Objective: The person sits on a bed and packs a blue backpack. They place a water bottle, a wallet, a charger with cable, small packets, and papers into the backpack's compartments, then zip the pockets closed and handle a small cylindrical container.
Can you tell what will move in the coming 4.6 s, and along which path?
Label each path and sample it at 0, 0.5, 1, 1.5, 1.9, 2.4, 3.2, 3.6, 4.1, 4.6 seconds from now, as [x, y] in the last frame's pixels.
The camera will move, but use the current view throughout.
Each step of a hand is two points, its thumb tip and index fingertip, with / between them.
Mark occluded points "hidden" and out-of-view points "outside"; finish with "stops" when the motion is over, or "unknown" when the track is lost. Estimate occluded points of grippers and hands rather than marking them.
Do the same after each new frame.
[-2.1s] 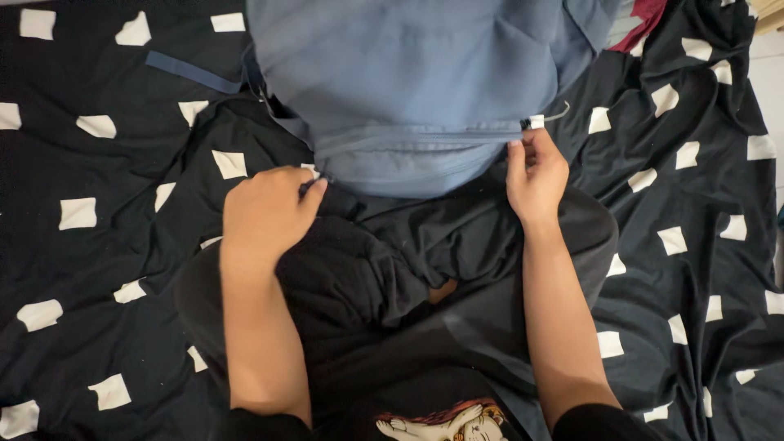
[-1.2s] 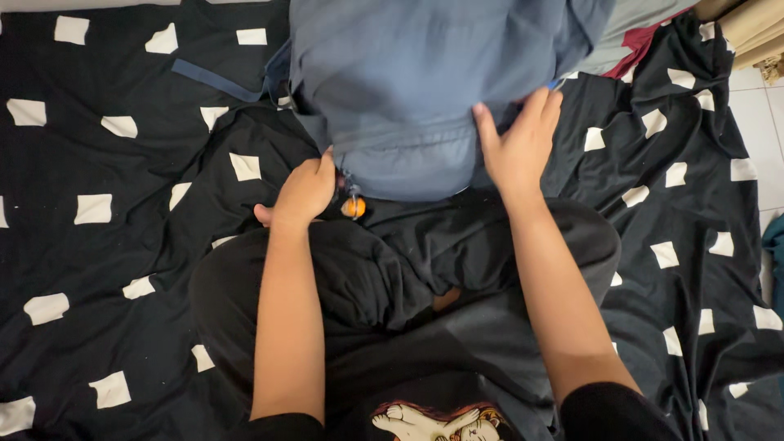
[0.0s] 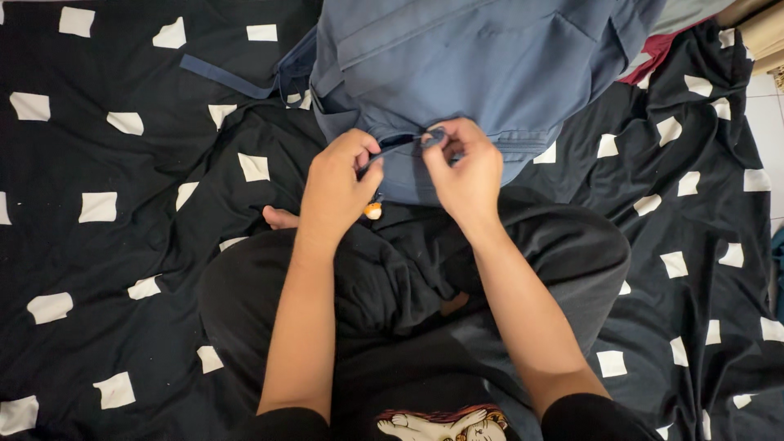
blue backpack: [453, 86] [447, 96] [448, 98] [453, 99] [453, 99] [450, 100] [445, 104] [441, 101] [437, 100] [428, 99]
left hand: [381, 163]/[372, 149] [383, 183]/[390, 171] [388, 178]/[384, 161] [354, 157]/[369, 153] [379, 174]/[400, 164] [395, 197]/[400, 197] [388, 163]/[396, 150] [388, 164]/[394, 151] [400, 161]/[402, 153] [398, 168]/[407, 159]
right hand: [432, 139]/[436, 136] [529, 160]/[533, 158] [452, 211]/[459, 204] [442, 215]/[447, 199] [449, 181]/[449, 167] [448, 182]/[448, 172] [432, 205]/[428, 192] [401, 206]/[403, 188] [493, 205]/[518, 191] [529, 174]/[541, 170]

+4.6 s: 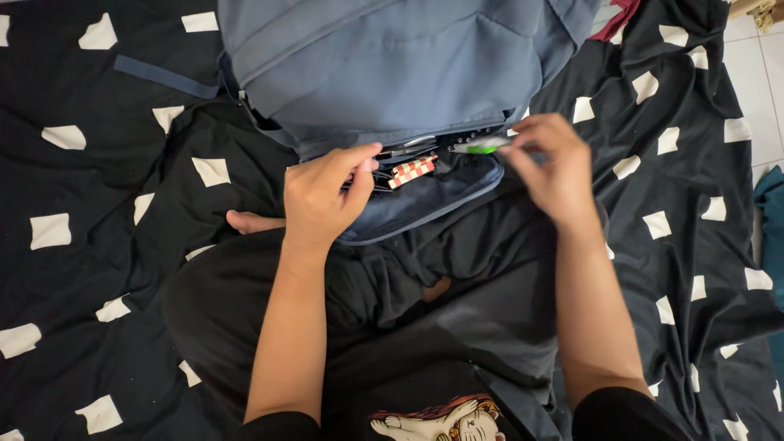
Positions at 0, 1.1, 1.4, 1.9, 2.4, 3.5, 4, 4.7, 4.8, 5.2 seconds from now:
green and white snack packet: [484, 146] [524, 129] [527, 121] stops
black wallet: hidden hidden hidden hidden hidden [484, 186] [574, 146] [586, 59] [579, 73] [557, 96]
left hand: [365, 156]/[372, 146] [351, 156]/[359, 148] [354, 157]/[362, 144] [363, 153]/[370, 144] [367, 147]/[370, 137] [439, 223]/[436, 155] [449, 215]/[442, 161] [359, 159]/[364, 151] [360, 157]/[364, 150] [335, 142]/[340, 137]
right hand: [505, 146]/[516, 141] [530, 111]/[549, 97] [508, 131]/[509, 130] [418, 180]/[416, 170] [452, 178]/[449, 156] [481, 196]/[502, 139] [502, 182]/[586, 129] [558, 73]/[595, 63] [549, 74]/[587, 63] [586, 71]/[602, 60]

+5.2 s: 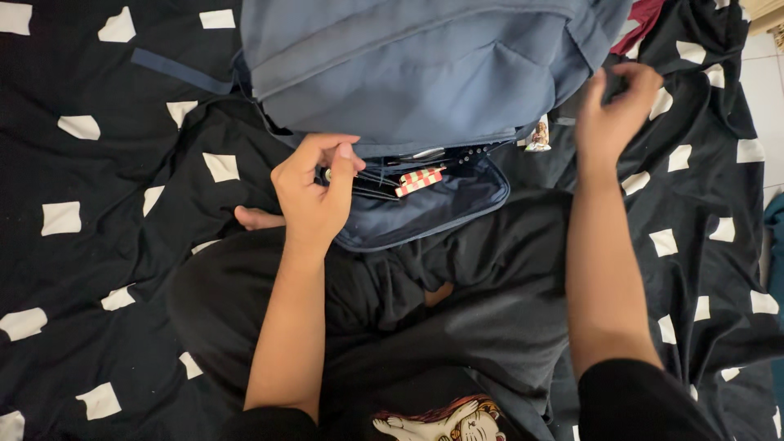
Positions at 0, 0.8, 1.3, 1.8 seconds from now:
blue backpack: [410, 92] [435, 89] [434, 86] [412, 86]
dark cylindrical container with yellow-marked cap: [326, 175] [364, 186] [391, 193] [388, 159]
left hand: [344, 143]/[350, 139] [321, 123]/[327, 115] [374, 160]/[378, 139] [396, 179]/[404, 134]
right hand: [600, 83]/[617, 73] [345, 175]/[357, 166] [395, 206]/[406, 173] [399, 193]/[418, 141]

